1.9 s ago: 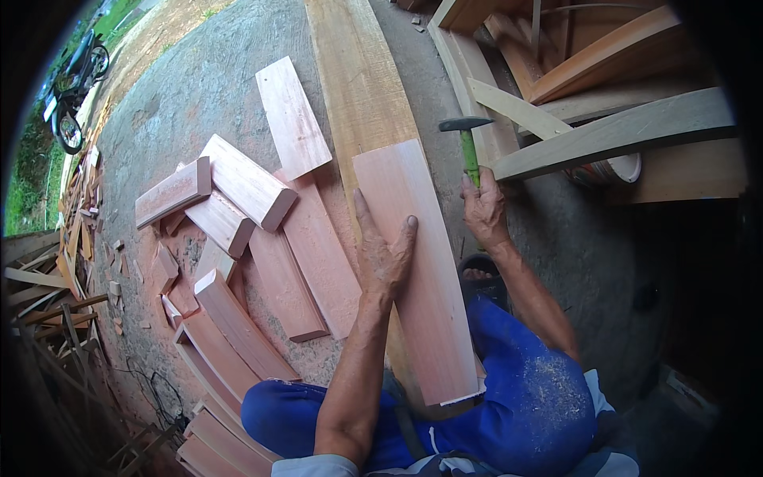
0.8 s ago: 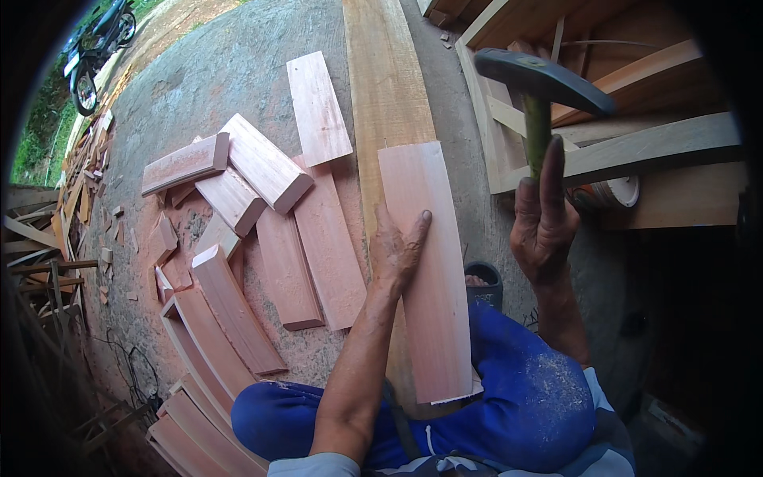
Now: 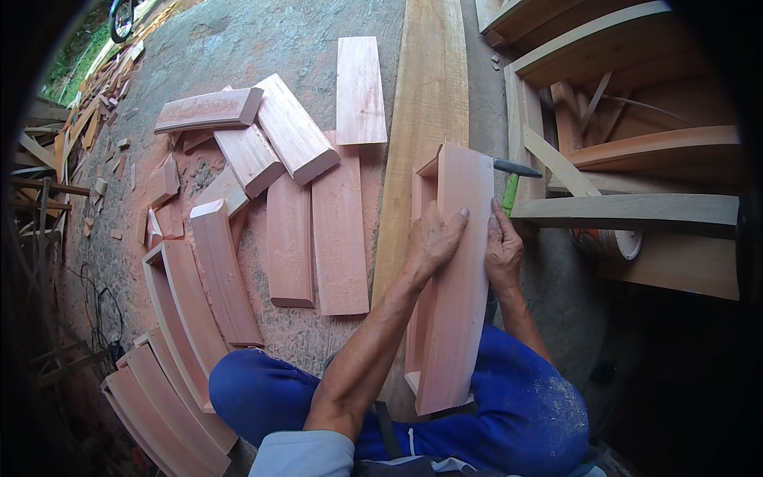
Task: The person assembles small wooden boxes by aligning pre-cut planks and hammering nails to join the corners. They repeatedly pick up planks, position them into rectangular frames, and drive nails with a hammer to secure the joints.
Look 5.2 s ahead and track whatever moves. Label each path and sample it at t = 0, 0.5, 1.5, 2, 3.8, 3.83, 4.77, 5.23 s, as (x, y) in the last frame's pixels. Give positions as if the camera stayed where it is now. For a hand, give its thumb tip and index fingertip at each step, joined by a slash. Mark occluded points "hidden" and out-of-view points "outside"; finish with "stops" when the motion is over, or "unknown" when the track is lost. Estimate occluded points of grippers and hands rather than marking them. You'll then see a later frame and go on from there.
hammer with green handle: (510, 193) (486, 188) (474, 180) (481, 177) (465, 267) (466, 263) (486, 224) (473, 279)
rectangular pink wooden box frame: (449, 274) (440, 275) (422, 252) (432, 253) (419, 321) (420, 322) (423, 324) (426, 347)
left hand: (459, 213)/(443, 210) (419, 197)/(439, 206) (386, 187)/(379, 193) (417, 221)/(396, 221) (460, 268)/(425, 233) (459, 270)/(425, 235) (458, 286)/(425, 240) (465, 312)/(444, 264)
right hand: (490, 220)/(494, 199) (472, 218)/(477, 193) (451, 206)/(462, 184) (460, 204)/(464, 182) (445, 291)/(455, 259) (449, 285)/(462, 255) (483, 238)/(475, 211) (468, 292)/(459, 272)

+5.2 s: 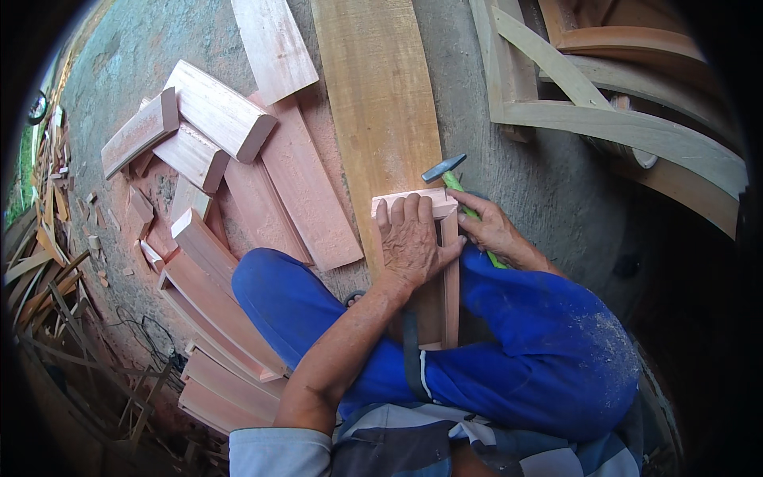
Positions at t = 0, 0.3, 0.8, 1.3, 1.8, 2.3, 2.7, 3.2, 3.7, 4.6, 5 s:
hammer with green handle: (461, 198) (479, 162) (450, 123) (440, 194) (453, 201) (457, 223) (464, 235) (510, 220) (511, 204) (456, 152) (449, 177)
rectangular pink wooden box frame: (422, 284) (421, 281) (414, 285) (415, 282) (417, 294) stops
left hand: (457, 239)/(422, 194) (460, 241)/(420, 195) (436, 239)/(391, 201) (379, 245)/(374, 211) (390, 238)/(387, 206) (386, 236)/(389, 206) (387, 234)/(393, 206) (388, 234)/(394, 207) (386, 234)/(394, 206) (440, 255)/(376, 207) (436, 251)/(381, 207)
right hand: (457, 214)/(446, 191) (481, 176)/(470, 153) (458, 139)/(435, 120) (429, 237)/(426, 203) (434, 232)/(441, 188) (431, 231)/(442, 191) (431, 229)/(446, 193) (484, 254)/(493, 209) (518, 231)/(509, 211) (463, 166)/(453, 147) (462, 180)/(440, 169)

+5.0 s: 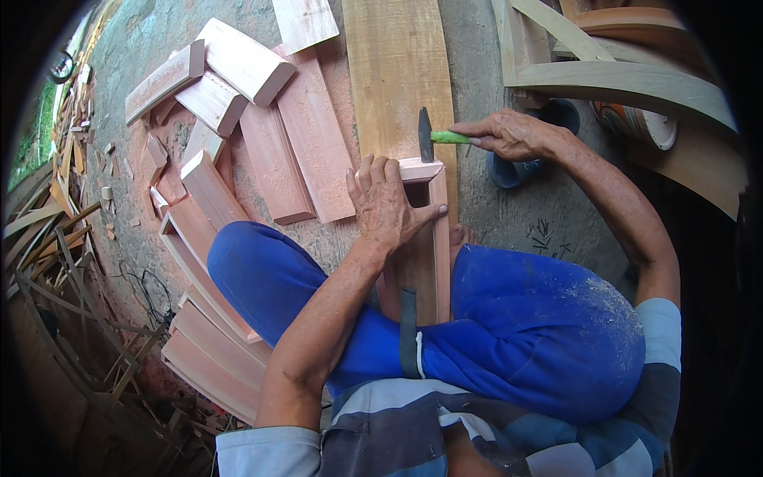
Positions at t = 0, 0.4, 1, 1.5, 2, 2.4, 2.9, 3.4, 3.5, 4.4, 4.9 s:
hammer with green handle: (461, 138) (459, 139) (458, 144) (460, 140) (475, 74) (469, 131) (486, 50) (474, 85) (469, 95) (482, 132) (489, 82)
left hand: (443, 212)/(391, 162) (439, 209)/(391, 163) (443, 211)/(395, 163) (442, 209)/(396, 164) (441, 210)/(395, 165) (442, 211)/(397, 166) (442, 213)/(398, 168) (445, 215)/(397, 168) (445, 213)/(396, 164) (449, 217)/(400, 171) (451, 218)/(403, 172)
right hand: (473, 141)/(453, 131) (467, 142)/(444, 128) (466, 149)/(444, 134) (471, 147)/(449, 133) (485, 91)/(465, 76) (474, 105)/(454, 91) (484, 76)/(467, 60) (479, 104)/(461, 90) (479, 105)/(460, 90) (492, 110)/(475, 100) (495, 110)/(479, 92)

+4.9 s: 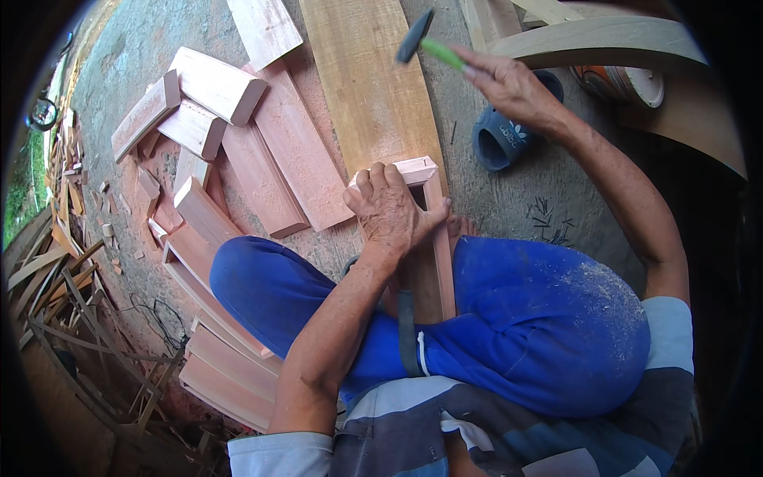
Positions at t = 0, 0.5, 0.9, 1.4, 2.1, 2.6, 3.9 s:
hammer with green handle: (457, 62) (467, 37) (462, 149) (479, 112) (485, 138) stops
rectangular pink wooden box frame: (415, 250) (413, 248) (415, 256) (415, 251) (405, 250) (391, 163) (291, 118)
left hand: (443, 208)/(387, 168) (443, 212)/(386, 172) (444, 211)/(391, 173) (447, 210)/(395, 172) (377, 229)/(371, 215) (349, 82)/(336, 85) (142, 186)/(196, 126)
right hand: (467, 89)/(449, 75) (466, 92)/(446, 73) (460, 146)/(432, 126) (484, 124)/(477, 102) (439, 249)/(440, 218) (438, 192)/(441, 150) (388, 117)/(359, 82)

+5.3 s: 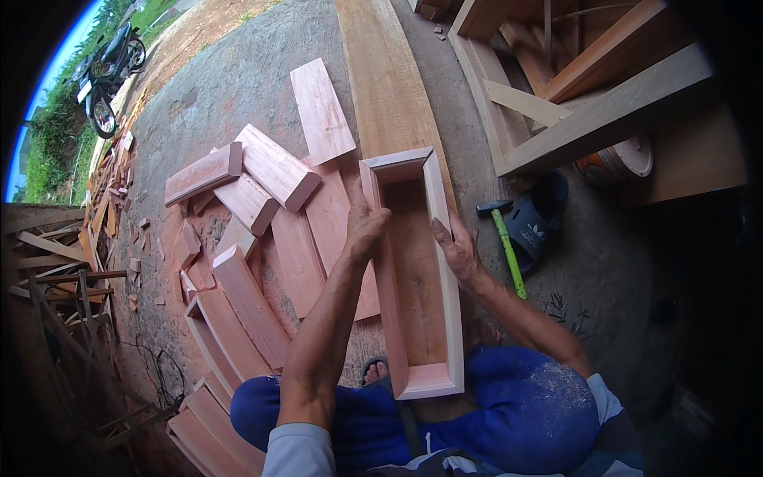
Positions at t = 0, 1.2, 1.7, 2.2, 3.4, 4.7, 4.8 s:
rectangular pink wooden box frame: (414, 273) (426, 293) (412, 276) (416, 252) (429, 273) (446, 298) (446, 298)
left hand: (385, 214)/(367, 171) (414, 200)/(377, 174) (382, 216)/(384, 212) (394, 185)/(418, 178) (408, 212)/(385, 181) (423, 243)/(402, 212) (424, 244)/(403, 213)
right hand: (432, 224)/(435, 204) (449, 245)/(442, 227) (436, 254)/(440, 228) (426, 222)/(439, 189) (460, 282)/(470, 231) (468, 273)/(481, 224) (466, 274)/(482, 224)

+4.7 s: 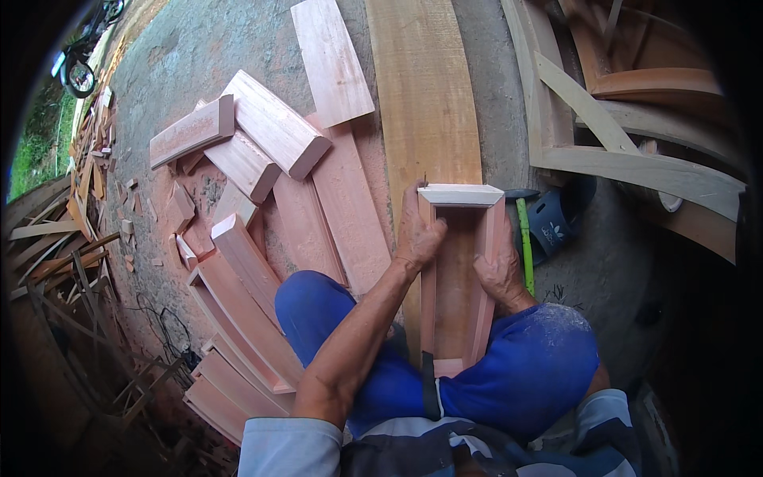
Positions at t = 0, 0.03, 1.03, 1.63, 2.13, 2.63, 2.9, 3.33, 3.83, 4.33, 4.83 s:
hammer with green handle: (525, 234) (525, 234) (521, 217) (506, 174) (469, 196) (461, 175) (471, 158) (483, 100) (467, 141) (477, 124) (513, 60)
rectangular pink wooden box frame: (457, 283) (457, 282) (452, 267) (457, 264) stops
right hand: (480, 257)/(502, 208) (479, 257)/(502, 209) (517, 226)/(525, 207) (510, 188)/(502, 158) (468, 208)/(439, 184) (460, 185)/(435, 156) (471, 157)/(457, 138) (480, 120)/(467, 103) (471, 142)/(456, 122) (486, 110)/(475, 86) (488, 75)/(480, 58)

